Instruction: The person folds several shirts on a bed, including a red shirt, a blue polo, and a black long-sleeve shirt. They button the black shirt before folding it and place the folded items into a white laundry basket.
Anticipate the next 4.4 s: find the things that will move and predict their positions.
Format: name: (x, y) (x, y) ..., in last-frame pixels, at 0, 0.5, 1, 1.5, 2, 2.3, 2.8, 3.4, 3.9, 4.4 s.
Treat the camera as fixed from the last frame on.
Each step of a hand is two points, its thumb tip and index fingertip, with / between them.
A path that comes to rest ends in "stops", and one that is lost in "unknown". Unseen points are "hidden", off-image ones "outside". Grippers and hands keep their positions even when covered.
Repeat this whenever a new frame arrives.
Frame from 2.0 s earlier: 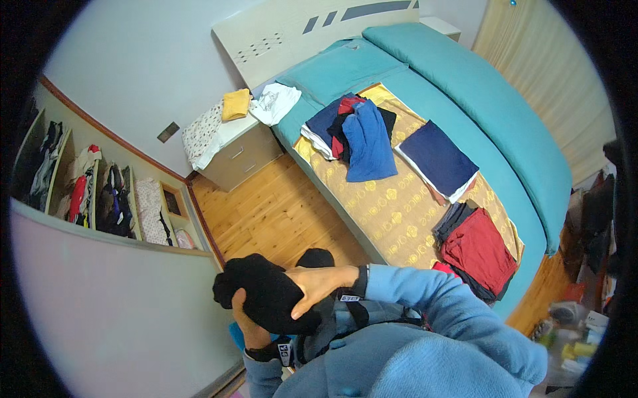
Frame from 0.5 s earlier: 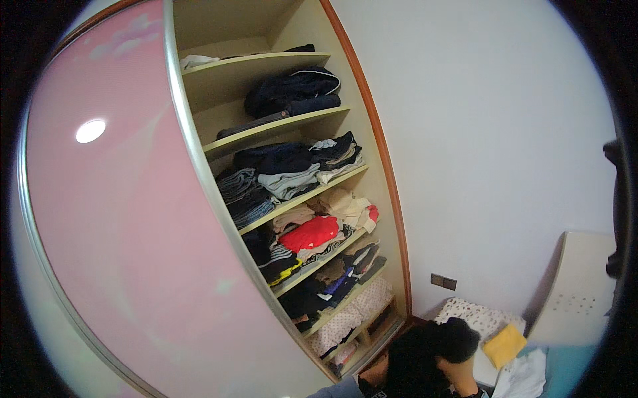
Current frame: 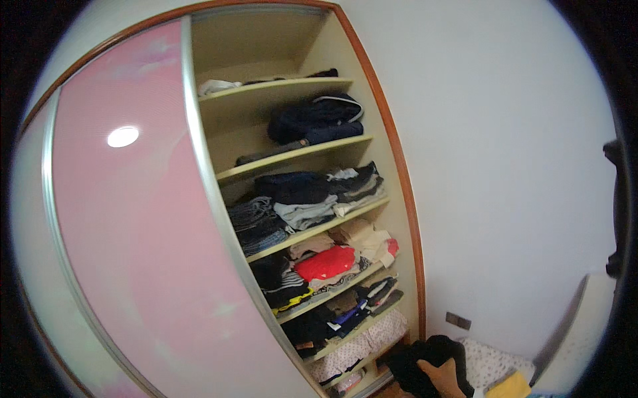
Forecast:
black garment: (427, 366) (424, 357) (411, 371) (450, 351) (467, 372) (466, 377) (473, 387) stops
left hand: (408, 369)/(420, 363) (423, 358)/(427, 348) (405, 374)/(406, 360) (439, 351)/(446, 343) (467, 360)/(473, 357) (481, 362)/(489, 350) outside unknown
right hand: (418, 363)/(427, 358) (455, 369)/(460, 358) outside unknown

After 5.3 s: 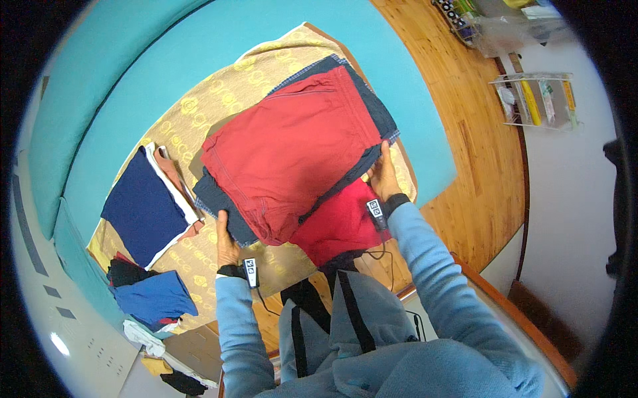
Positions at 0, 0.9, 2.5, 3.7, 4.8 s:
stack of folded shorts with red pair on top: (294, 151) (296, 147) (73, 245) (158, 207) (146, 215)
left hand: (223, 210)/(228, 202) (253, 209)/(230, 189) (72, 278)/(67, 264) (176, 243)/(181, 232) (170, 229)/(171, 219)
right hand: (384, 141)/(368, 143) (358, 147)/(357, 135) (88, 229)/(64, 204) (198, 211)/(208, 196) (197, 231)/(197, 221)

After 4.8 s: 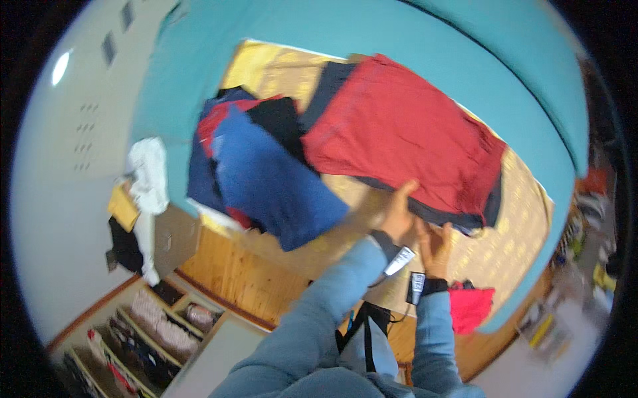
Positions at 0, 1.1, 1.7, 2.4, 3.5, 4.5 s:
stack of folded shorts with red pair on top: (404, 141) (382, 154) (475, 208) (494, 228) (509, 241) (509, 241)
blue polo shirt: (271, 181) (271, 181) (271, 181) (273, 184) (298, 253) (415, 293)
left hand: (419, 189)/(419, 179) (380, 203)/(376, 193) (479, 272)/(472, 251) (291, 228)/(282, 227) (313, 277)/(311, 234) (304, 243)/(312, 217)
right hand: (441, 225)/(434, 212) (452, 209)/(448, 197) (536, 268)/(536, 257) (551, 261)/(550, 253) (382, 241)/(356, 225) (492, 292)/(490, 260)

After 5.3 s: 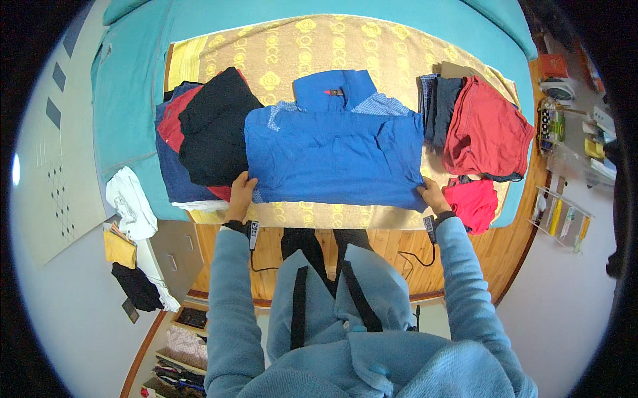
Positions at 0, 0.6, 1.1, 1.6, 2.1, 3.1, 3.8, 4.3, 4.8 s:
blue polo shirt: (336, 151) (331, 155) (338, 154) (332, 157) (330, 178) (334, 168) (335, 169) (333, 172) (331, 147)
left hand: (256, 179)/(258, 172) (264, 166)/(260, 154) (259, 150)/(247, 134) (302, 209)/(305, 199) (299, 283)/(311, 279) (294, 104)/(301, 92) (305, 100)/(310, 87) (298, 100)/(288, 84) (267, 70)/(260, 64)
right hand: (416, 189)/(413, 178) (397, 150)/(403, 134) (428, 150)/(426, 141) (403, 144)/(396, 114) (414, 240)/(408, 233) (361, 86)/(348, 75) (365, 93)/(360, 83) (366, 93)/(374, 78) (384, 66)/(388, 60)

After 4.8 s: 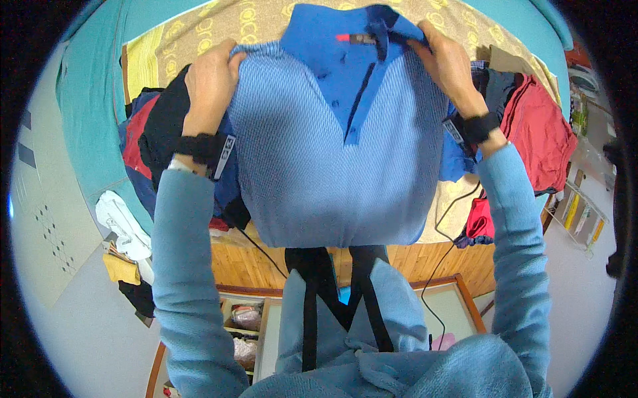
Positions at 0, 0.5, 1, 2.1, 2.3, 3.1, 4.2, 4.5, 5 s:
blue polo shirt: (341, 149) (340, 164) (338, 157) (345, 168) (343, 164) (354, 166) (339, 169) (334, 164) (340, 168)
left hand: (243, 59)/(233, 51) (267, 242)/(259, 239) (281, 252)/(272, 240) (279, 267)/(277, 256) (290, 239)/(288, 234) (430, 146)/(431, 114) (208, 176)/(181, 167) (195, 170)/(179, 167) (259, 170)/(240, 149)
right hand: (414, 46)/(419, 37) (423, 215)/(424, 215) (412, 240)/(413, 242) (410, 254)/(413, 246) (449, 209)/(453, 204) (493, 149)/(499, 147) (406, 143)/(414, 115) (295, 181)/(276, 152) (295, 128)/(269, 130)

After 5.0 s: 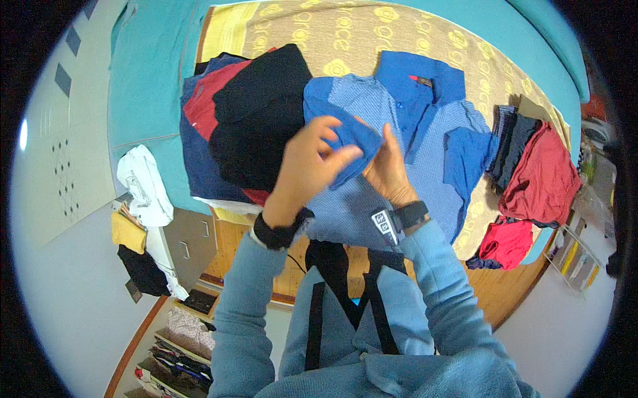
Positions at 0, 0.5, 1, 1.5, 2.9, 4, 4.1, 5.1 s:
blue polo shirt: (399, 169) (392, 176) (376, 172) (375, 177) (412, 149) (392, 127) (390, 128) (400, 126)
left hand: (343, 151)/(328, 128) (310, 190)/(300, 188) (308, 238)/(299, 230) (313, 259)/(307, 245) (299, 97)/(292, 84) (318, 72)/(307, 58) (317, 73)/(308, 57) (314, 177)/(294, 161)
right hand: (377, 125)/(345, 123) (428, 196)/(425, 193) (421, 259)/(419, 258) (416, 255)/(420, 247) (515, 127)/(504, 116) (465, 83)/(469, 86) (464, 82)/(467, 85) (475, 193)/(479, 191)

